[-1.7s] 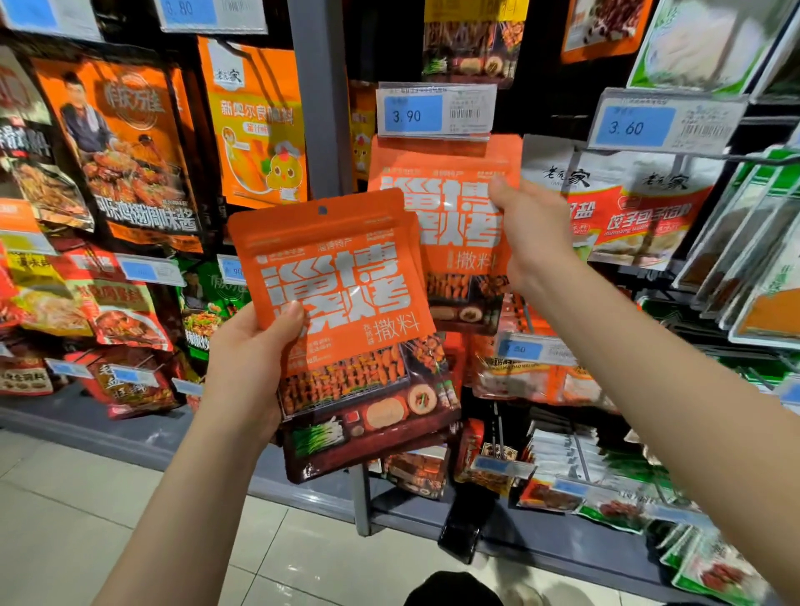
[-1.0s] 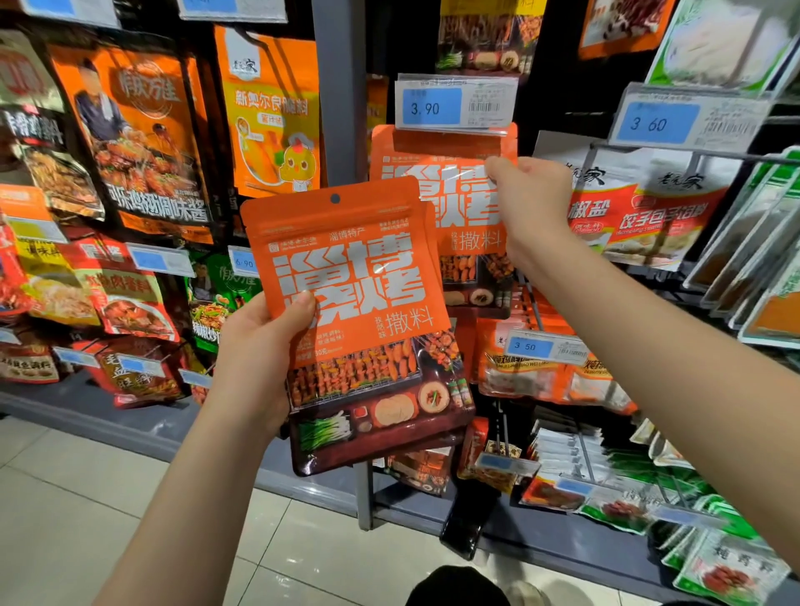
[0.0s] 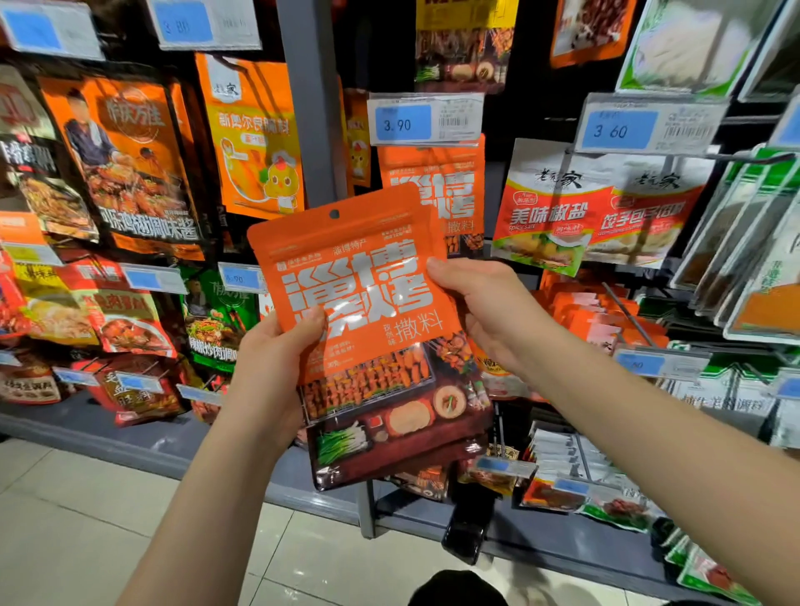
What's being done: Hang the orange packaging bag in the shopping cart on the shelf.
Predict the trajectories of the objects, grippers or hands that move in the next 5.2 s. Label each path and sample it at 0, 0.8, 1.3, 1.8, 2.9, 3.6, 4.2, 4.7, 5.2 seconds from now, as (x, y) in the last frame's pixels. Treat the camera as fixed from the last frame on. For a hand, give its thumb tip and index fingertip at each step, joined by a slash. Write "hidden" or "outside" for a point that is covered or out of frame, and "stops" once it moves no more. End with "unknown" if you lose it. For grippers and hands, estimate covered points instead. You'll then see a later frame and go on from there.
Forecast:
orange barbecue seasoning bag: (458, 327) (457, 302) (458, 306) (431, 237) (431, 214) (444, 167) (444, 167) hidden hidden
orange barbecue seasoning bag: hidden hidden hidden hidden hidden (462, 288) (451, 277) (430, 237) (434, 225)
orange barbecue seasoning bag: (369, 334) (363, 323) (366, 333) (346, 327) (350, 323) (382, 316) (354, 293) (343, 310) (350, 320)
left hand: (325, 306)/(334, 296) (315, 301)/(324, 288) (321, 307)/(327, 294) (300, 299)/(306, 285) (303, 293)/(311, 277) (338, 285)/(346, 273) (307, 264)/(317, 250) (301, 278)/(312, 269) (309, 287)/(318, 275)
right hand: (425, 266)/(412, 273) (435, 241)/(417, 259) (429, 248)/(420, 267) (468, 170)/(456, 201) (459, 174)/(470, 176) (428, 241)/(422, 248) (460, 217)/(452, 225) (464, 179)/(451, 186) (465, 166)/(455, 181)

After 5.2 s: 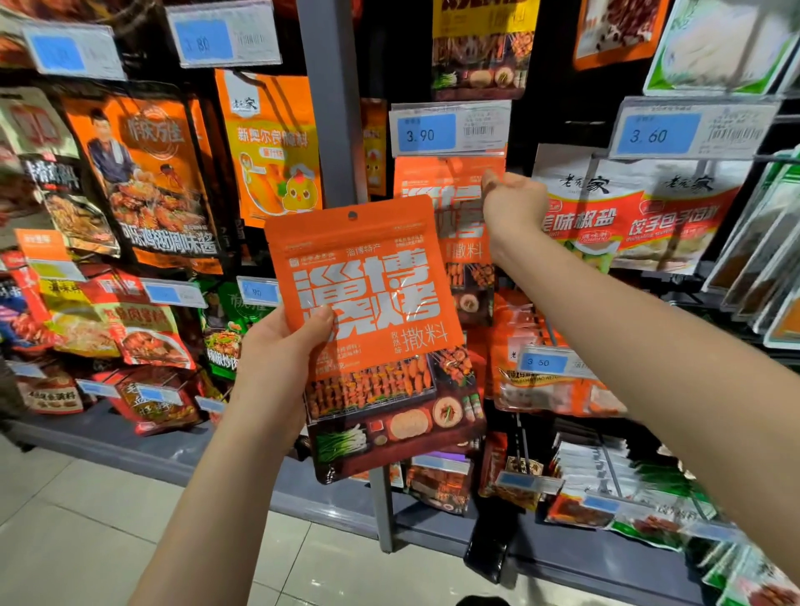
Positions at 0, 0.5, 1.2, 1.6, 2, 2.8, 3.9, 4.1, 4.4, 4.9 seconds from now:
orange barbecue seasoning bag: hidden hidden (476, 287) (455, 247) (452, 242) (449, 241) (447, 166) (447, 166) (447, 166) hidden
orange barbecue seasoning bag: (374, 337) (383, 338) (368, 317) (371, 328) (370, 331) (371, 338) (451, 297) (466, 273) (462, 253) (440, 253)
left hand: (331, 304)/(340, 291) (341, 305)/(352, 294) (331, 295)/(341, 284) (329, 299)/(342, 292) (327, 301)/(340, 295) (329, 310)/(339, 304) (391, 281)/(407, 283) (400, 281)/(412, 271) (372, 268)/(362, 237) (380, 284)/(350, 229)
right hand: (486, 174)/(477, 190) (487, 205)/(480, 212) (495, 216)/(477, 230) (491, 184)/(474, 204) (491, 174)/(477, 198) (490, 177)/(499, 201) (478, 204)/(466, 217) (503, 192)/(490, 208) (500, 187)/(484, 206) (487, 181)/(476, 211)

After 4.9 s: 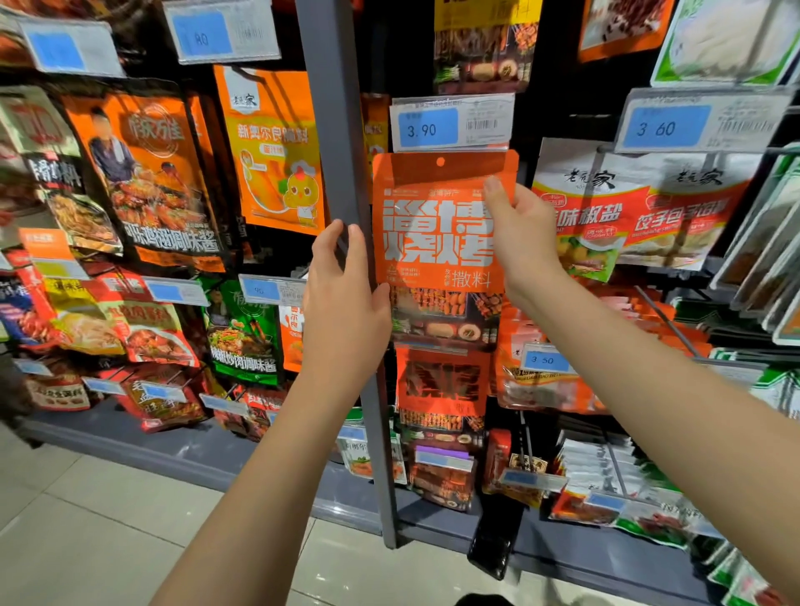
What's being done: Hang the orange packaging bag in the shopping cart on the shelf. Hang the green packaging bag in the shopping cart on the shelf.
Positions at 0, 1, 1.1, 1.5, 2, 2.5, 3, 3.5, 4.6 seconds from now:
orange barbecue seasoning bag: (442, 250) (453, 223) stops
left hand: (381, 281)/(351, 226) (390, 282)/(353, 223) (394, 281)/(347, 224) (646, 273)/(634, 243) unknown
right hand: (490, 176)/(479, 208) (496, 189)/(493, 196) (512, 196)/(499, 206) outside unknown

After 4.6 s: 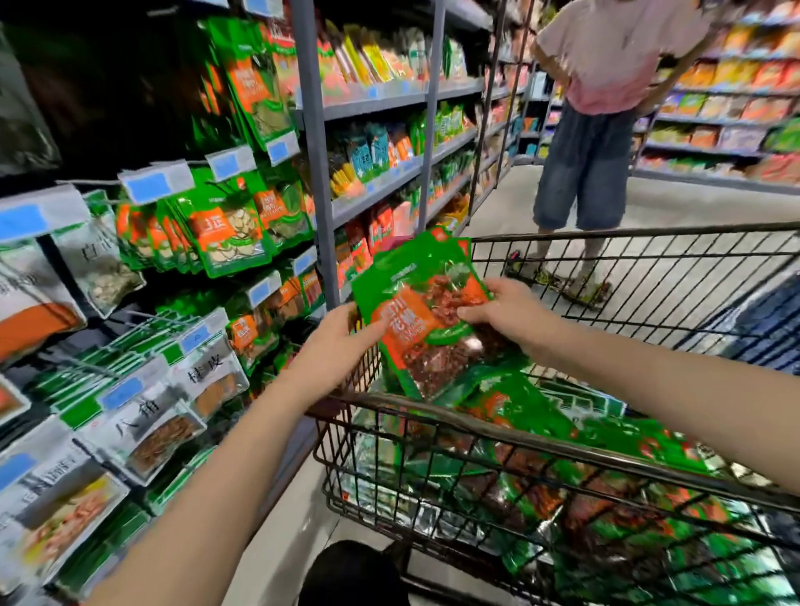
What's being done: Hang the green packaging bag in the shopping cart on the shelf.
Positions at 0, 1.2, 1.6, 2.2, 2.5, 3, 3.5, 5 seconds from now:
green Sichuan pepper bag: (479, 294) (107, 302) (29, 288) (90, 428) (78, 461) (107, 389) (59, 324) (153, 241)
green Sichuan pepper bag: (425, 319) outside outside outside outside (17, 452) outside (23, 246)
left hand: (390, 316)/(361, 296) outside outside outside outside outside outside outside
right hand: (453, 311)/(456, 299) (63, 270)/(94, 285) outside (80, 388)/(74, 393) (49, 409)/(54, 415) (101, 340)/(100, 343) (54, 267)/(90, 260) (121, 160)/(141, 179)

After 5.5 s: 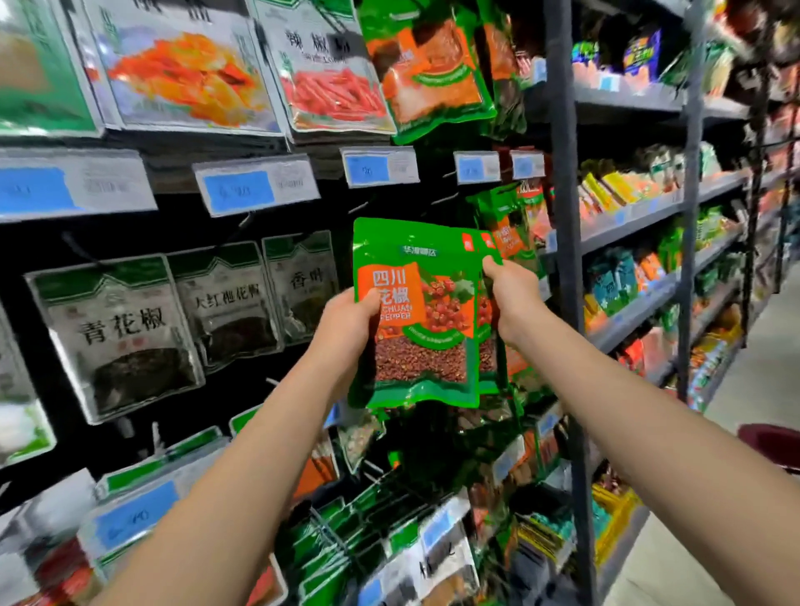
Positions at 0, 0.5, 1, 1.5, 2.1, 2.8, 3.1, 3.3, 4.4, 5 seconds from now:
green Sichuan pepper bag: (488, 315) (483, 269) (472, 247) (469, 250) (463, 249) (415, 268) (415, 268) (415, 268) (415, 268) hidden
green Sichuan pepper bag: (416, 312) (426, 294) (412, 296) (418, 300) (419, 299) (471, 258) (466, 255) (466, 253) (433, 257) (443, 271)
left hand: (378, 290)/(399, 291) (384, 279)/(398, 277) (369, 286)/(384, 282) (373, 287)/(388, 284) (378, 285)/(393, 285) (445, 346)/(429, 348) (446, 350)/(431, 327) (446, 351)/(429, 323) (446, 346)/(431, 303) (441, 345)/(431, 317)
right hand: (483, 258)/(471, 267) (494, 231)/(500, 230) (503, 207)/(496, 207) (496, 211)/(496, 207) (470, 221)/(471, 236) (494, 259)/(510, 241) (497, 250)/(513, 235) (497, 245)/(508, 233) (464, 250)/(474, 251) (489, 307)/(488, 299)

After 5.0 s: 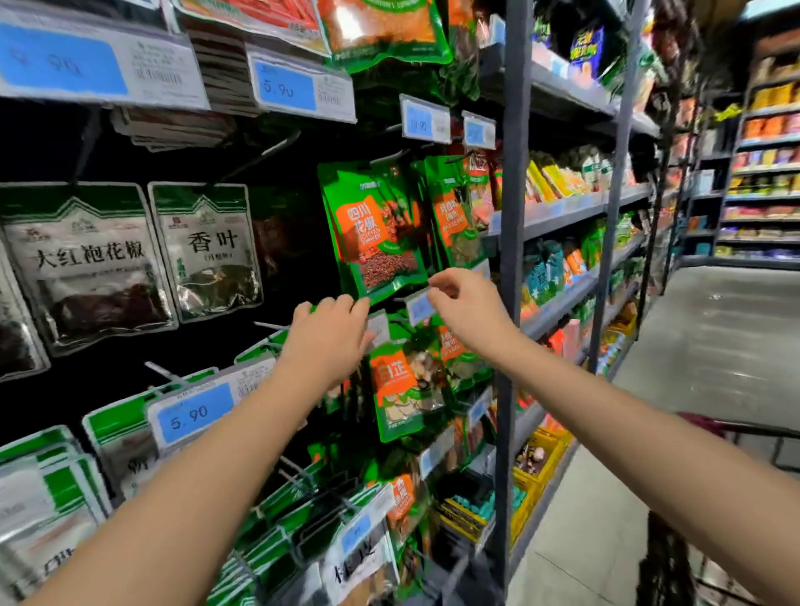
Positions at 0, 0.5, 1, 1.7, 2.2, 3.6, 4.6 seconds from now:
bunch of green Sichuan pepper bags: hidden outside outside outside outside outside (737, 494)
left hand: (372, 326)/(362, 294) (717, 593)/(653, 535) outside/(678, 560) outside/(664, 576) outside outside (725, 417)/(686, 401)
right hand: (429, 284)/(428, 276) outside outside outside outside outside outside/(788, 383)

